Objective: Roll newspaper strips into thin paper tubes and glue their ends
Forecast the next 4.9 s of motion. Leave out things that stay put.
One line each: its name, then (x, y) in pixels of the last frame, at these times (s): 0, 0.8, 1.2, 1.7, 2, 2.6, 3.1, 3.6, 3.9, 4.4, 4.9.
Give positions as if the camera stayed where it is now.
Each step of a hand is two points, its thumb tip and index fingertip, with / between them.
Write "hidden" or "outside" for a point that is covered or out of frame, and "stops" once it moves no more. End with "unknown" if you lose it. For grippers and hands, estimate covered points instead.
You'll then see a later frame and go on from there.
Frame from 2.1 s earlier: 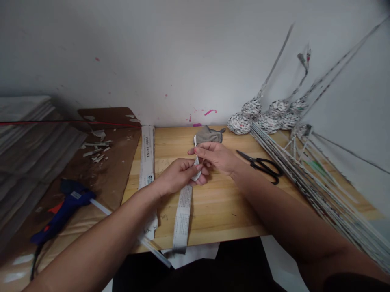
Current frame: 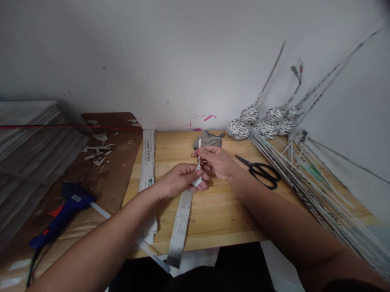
partly rolled newspaper strip: (186, 197) (187, 197) (188, 195) (188, 194) (188, 193) (187, 192) (184, 191) (183, 187) (184, 185) (186, 187) (187, 188)
left hand: (207, 172)/(209, 181) (206, 170)/(208, 178) (203, 167)/(207, 174) (206, 171)/(211, 175) (206, 170)/(210, 173) (206, 169)/(207, 173) (204, 168)/(204, 171) (196, 155)/(197, 156) (193, 153)/(194, 155) (193, 154)/(191, 156) (192, 154)/(190, 156)
right hand: (197, 149)/(193, 157) (205, 149)/(206, 150) (197, 151)/(190, 157) (194, 156)/(191, 162) (194, 155)/(193, 162) (195, 154)/(195, 159) (195, 151)/(195, 157) (195, 150)/(196, 155) (191, 153)/(195, 160) (191, 155)/(195, 158) (193, 154)/(194, 157)

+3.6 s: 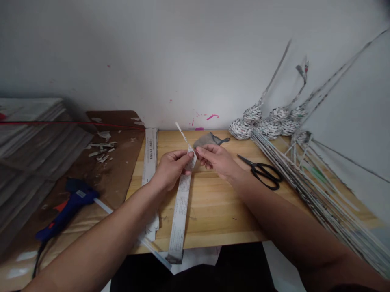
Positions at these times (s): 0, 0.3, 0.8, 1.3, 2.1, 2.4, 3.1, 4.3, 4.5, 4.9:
left hand: (198, 153)/(199, 155) (195, 151)/(196, 153) (195, 152)/(193, 155) (194, 153)/(192, 155) (194, 153)/(192, 155) (194, 151)/(190, 155) (195, 152)/(191, 156) (191, 148)/(189, 151) (190, 148)/(188, 150) (187, 147)/(187, 151)
right hand: (197, 148)/(197, 154) (193, 151)/(197, 159) (193, 154)/(196, 156) (195, 152)/(196, 156) (193, 155)/(196, 157) (193, 155)/(195, 155) (194, 154)/(196, 155) (194, 158)/(187, 148) (194, 160)/(184, 149) (191, 164)/(184, 148)

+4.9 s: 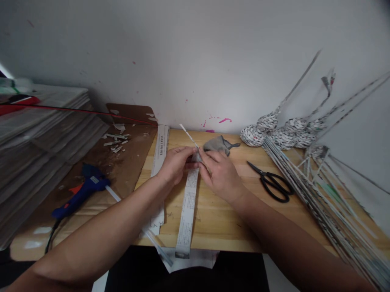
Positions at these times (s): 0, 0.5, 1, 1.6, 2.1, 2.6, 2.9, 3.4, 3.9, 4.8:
partly rolled newspaper strip: (192, 182) (191, 181) (190, 185) (196, 189) (194, 187) (195, 187) (196, 188) (196, 189) stops
left hand: (200, 148)/(199, 151) (200, 145)/(197, 151) (206, 153)/(201, 158) (216, 169)/(215, 169) (217, 173)/(215, 168) (218, 173)/(218, 170) (218, 175)/(218, 171) (219, 176)/(219, 174) (220, 178)/(220, 176) (220, 182)/(222, 175)
right hand: (202, 164)/(196, 149) (203, 161)/(198, 154) (201, 161)/(204, 165) (212, 157)/(204, 162) (211, 157)/(207, 161) (209, 158)/(213, 163) stops

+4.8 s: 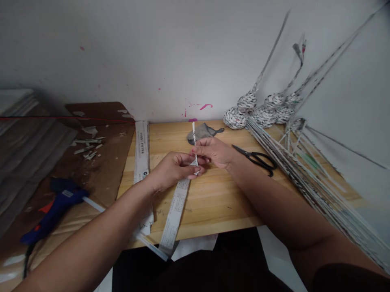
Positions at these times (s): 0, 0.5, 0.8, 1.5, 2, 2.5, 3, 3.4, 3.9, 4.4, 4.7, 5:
left hand: (204, 171)/(207, 163) (205, 171)/(206, 164) (204, 169)/(205, 167) (202, 167)/(206, 163) (203, 167)/(207, 163) (203, 169)/(207, 165) (202, 161)/(206, 163) (203, 164)/(206, 165) (204, 166)/(205, 168) (204, 168)/(206, 171) stops
right hand: (190, 149)/(196, 155) (190, 151)/(197, 156) (190, 148)/(198, 152) (191, 149)/(194, 155) (190, 151)/(197, 153) (191, 151)/(198, 155) (190, 151)/(194, 156) (190, 149)/(195, 154) (190, 147)/(192, 151) (194, 141)/(196, 147) (192, 145)/(196, 150) (192, 145)/(194, 150)

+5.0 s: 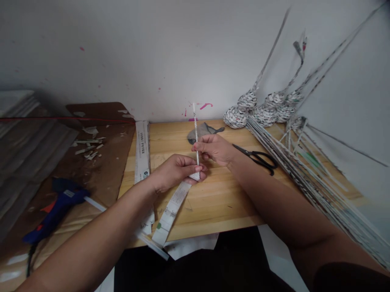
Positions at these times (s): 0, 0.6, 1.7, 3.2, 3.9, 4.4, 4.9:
partly rolled newspaper strip: (186, 182) (188, 179) (190, 177) (185, 166) (187, 161) (189, 160) (190, 161)
left hand: (205, 168)/(206, 172) (204, 165)/(205, 171) (204, 164)/(205, 168) (191, 147)/(193, 147) (187, 143)/(188, 143) (189, 144)/(186, 148) (188, 145)/(187, 147)

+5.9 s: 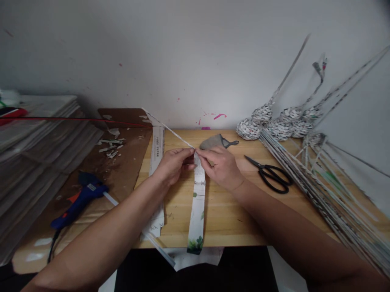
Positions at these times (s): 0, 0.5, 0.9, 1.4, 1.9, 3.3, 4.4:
partly rolled newspaper strip: (199, 168) (198, 169) (199, 168) (199, 169) (196, 168) (203, 177) (203, 178)
left hand: (197, 150)/(196, 152) (194, 151)/(195, 152) (197, 147)/(196, 154) (199, 149)/(196, 155) (201, 150)/(197, 157) (213, 172)/(211, 166) (214, 172)/(211, 170)
right hand: (202, 157)/(194, 151) (202, 159)/(193, 153) (200, 158)/(196, 152) (196, 157)/(199, 160) (197, 155)/(200, 160) (205, 155)/(204, 158) (204, 160)/(207, 162)

